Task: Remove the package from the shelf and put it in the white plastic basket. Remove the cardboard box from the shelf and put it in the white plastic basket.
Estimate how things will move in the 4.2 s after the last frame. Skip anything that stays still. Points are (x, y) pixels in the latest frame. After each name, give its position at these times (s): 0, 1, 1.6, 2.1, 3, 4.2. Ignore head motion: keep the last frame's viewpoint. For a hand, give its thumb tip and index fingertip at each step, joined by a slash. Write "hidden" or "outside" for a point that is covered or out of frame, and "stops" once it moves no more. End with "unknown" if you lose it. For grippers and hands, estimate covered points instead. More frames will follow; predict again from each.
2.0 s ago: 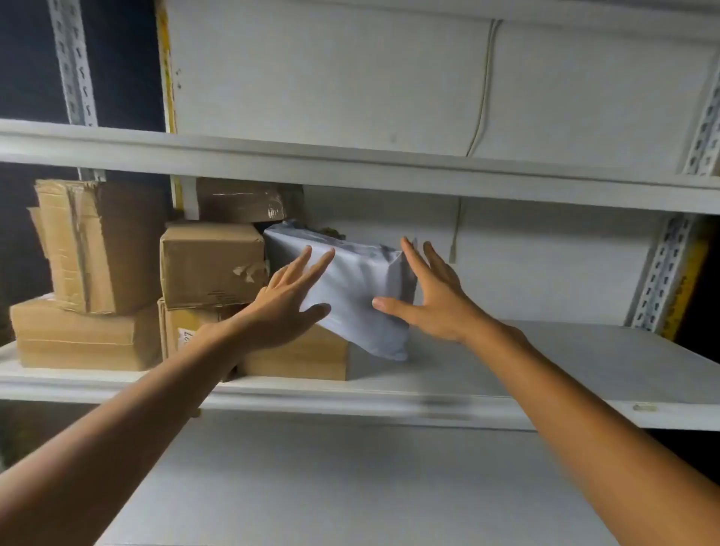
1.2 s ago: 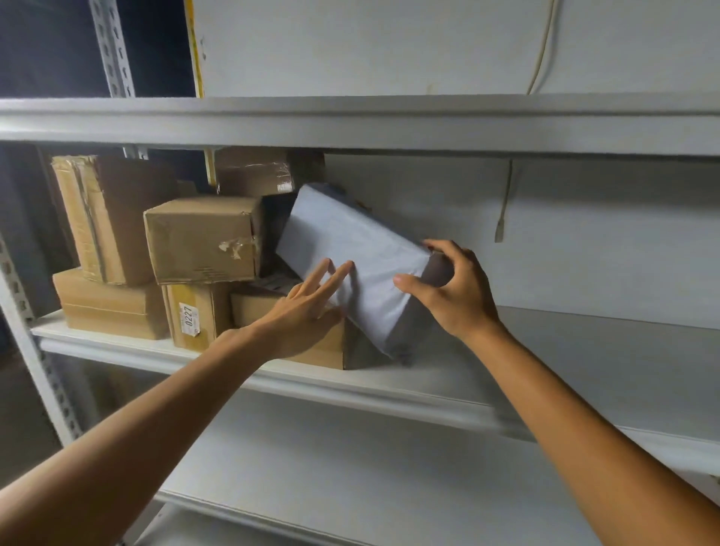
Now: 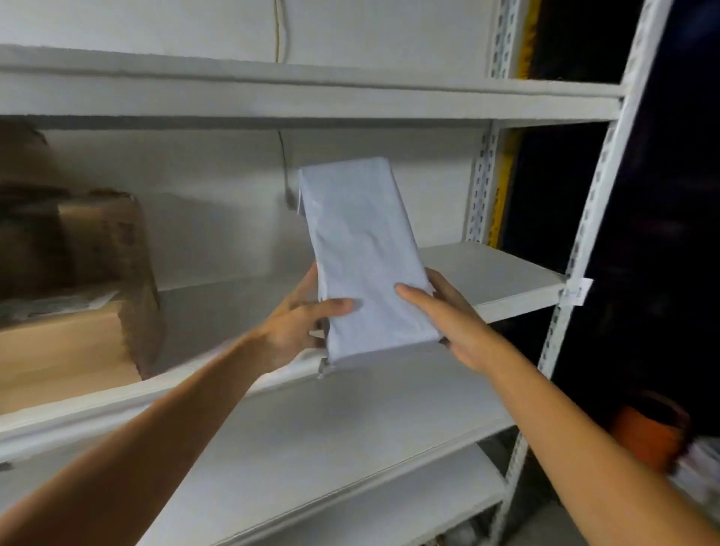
pale blue-grey plastic mailer package: (366, 265) outside outside outside outside outside
left hand: (357, 306)/(344, 257) outside outside outside outside (664, 456)/(669, 397)
right hand: (397, 284)/(401, 269) outside outside outside outside outside

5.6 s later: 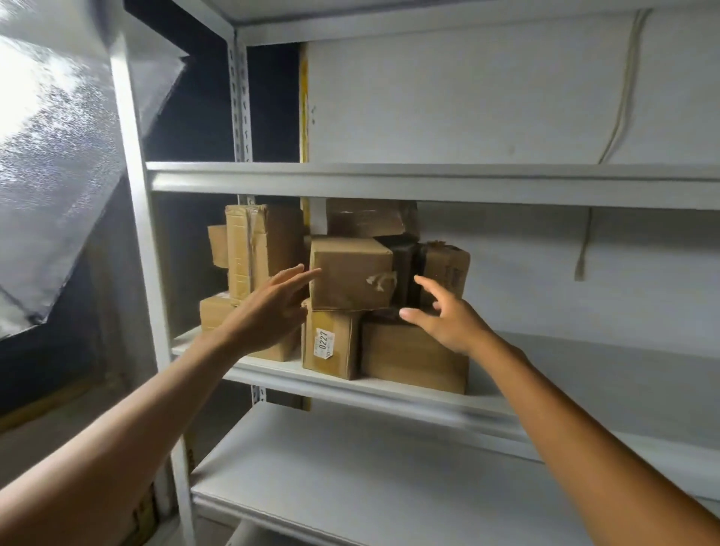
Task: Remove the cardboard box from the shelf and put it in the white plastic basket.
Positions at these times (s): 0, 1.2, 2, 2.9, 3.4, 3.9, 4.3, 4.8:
plain brown cardboard box: (351, 274) (353, 281) (443, 320) outside hidden hidden hidden hidden
left hand: (306, 305)/(323, 264) (332, 297)/(311, 250) (423, 307)/(405, 277) outside unknown
right hand: (401, 307)/(414, 271) (391, 256)/(394, 274) (497, 332)/(489, 313) outside unknown

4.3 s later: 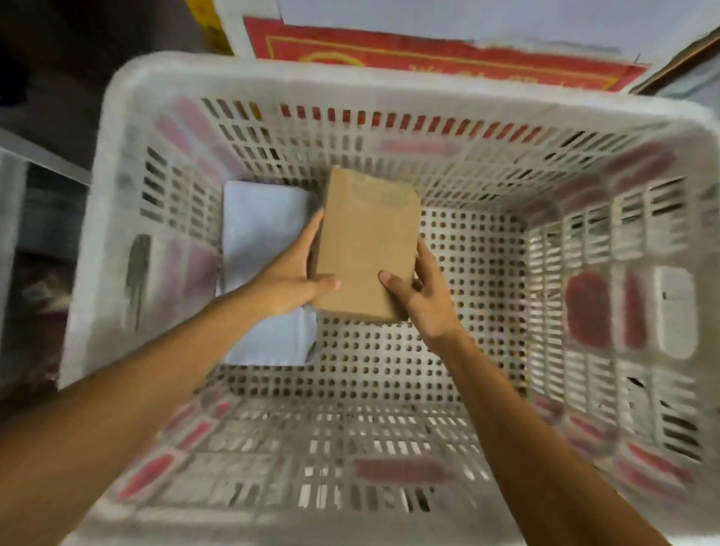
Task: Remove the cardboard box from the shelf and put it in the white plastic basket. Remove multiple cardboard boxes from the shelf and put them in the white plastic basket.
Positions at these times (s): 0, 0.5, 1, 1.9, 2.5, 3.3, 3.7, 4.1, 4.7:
plain brown cardboard box: (366, 245) (350, 243) (342, 252) stops
left hand: (337, 283)/(322, 212) (322, 280)/(325, 234) (245, 259)/(258, 183) unknown
right hand: (382, 276)/(406, 236) (364, 265)/(389, 230) (296, 269)/(361, 198) unknown

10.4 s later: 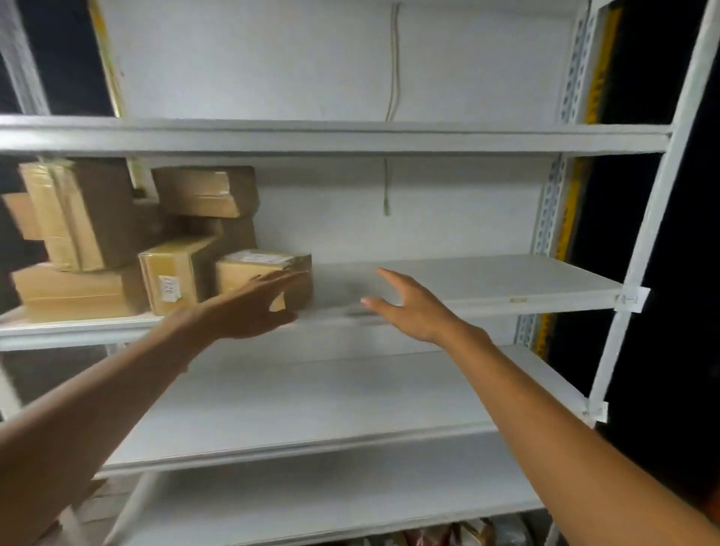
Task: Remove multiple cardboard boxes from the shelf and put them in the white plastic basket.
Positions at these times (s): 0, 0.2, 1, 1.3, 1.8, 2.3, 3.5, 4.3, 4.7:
brown cardboard box labelled A-2: (266, 277) (266, 277) (266, 277) (270, 268) (313, 268) (399, 285) outside outside outside
left hand: (296, 311)/(304, 266) (222, 301)/(234, 258) (251, 282)/(261, 253) (256, 277)/(268, 250) (297, 257)/(305, 246) (382, 267)/(388, 254) (655, 452)/(661, 398) outside outside
right hand: (362, 301)/(377, 267) (307, 289)/(324, 256) (280, 275)/(287, 252) (282, 279)/(287, 252) (321, 283)/(344, 250) (405, 312)/(465, 266) outside outside unknown

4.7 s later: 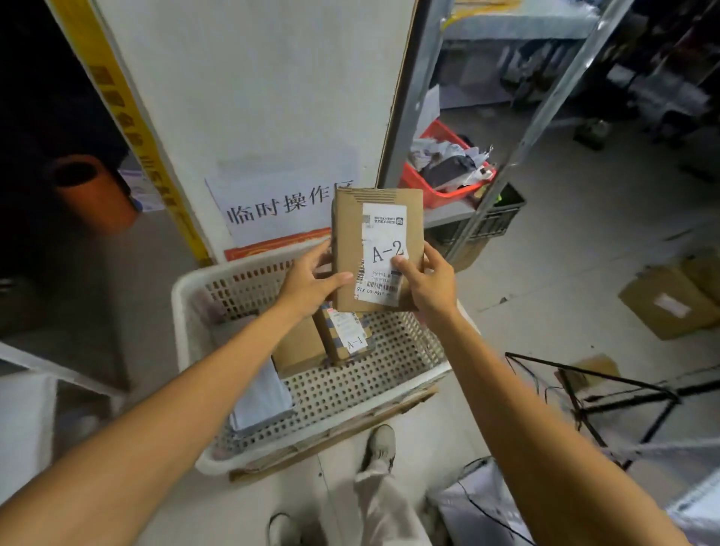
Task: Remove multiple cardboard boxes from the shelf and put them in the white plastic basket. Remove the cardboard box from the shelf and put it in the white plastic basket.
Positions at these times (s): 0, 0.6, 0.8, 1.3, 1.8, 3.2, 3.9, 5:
brown cardboard box labelled A-2: (378, 250) (384, 278) (386, 282) (375, 297) (374, 297) hidden hidden hidden
left hand: (353, 276)/(330, 238) (363, 287)/(352, 277) (369, 294)/(356, 283) (365, 314)/(372, 298) (363, 323)/(371, 306) outside unknown
right hand: (394, 259)/(404, 244) (366, 299)/(398, 267) (365, 308)/(390, 271) (363, 319)/(376, 292) (366, 318)/(376, 293) outside unknown

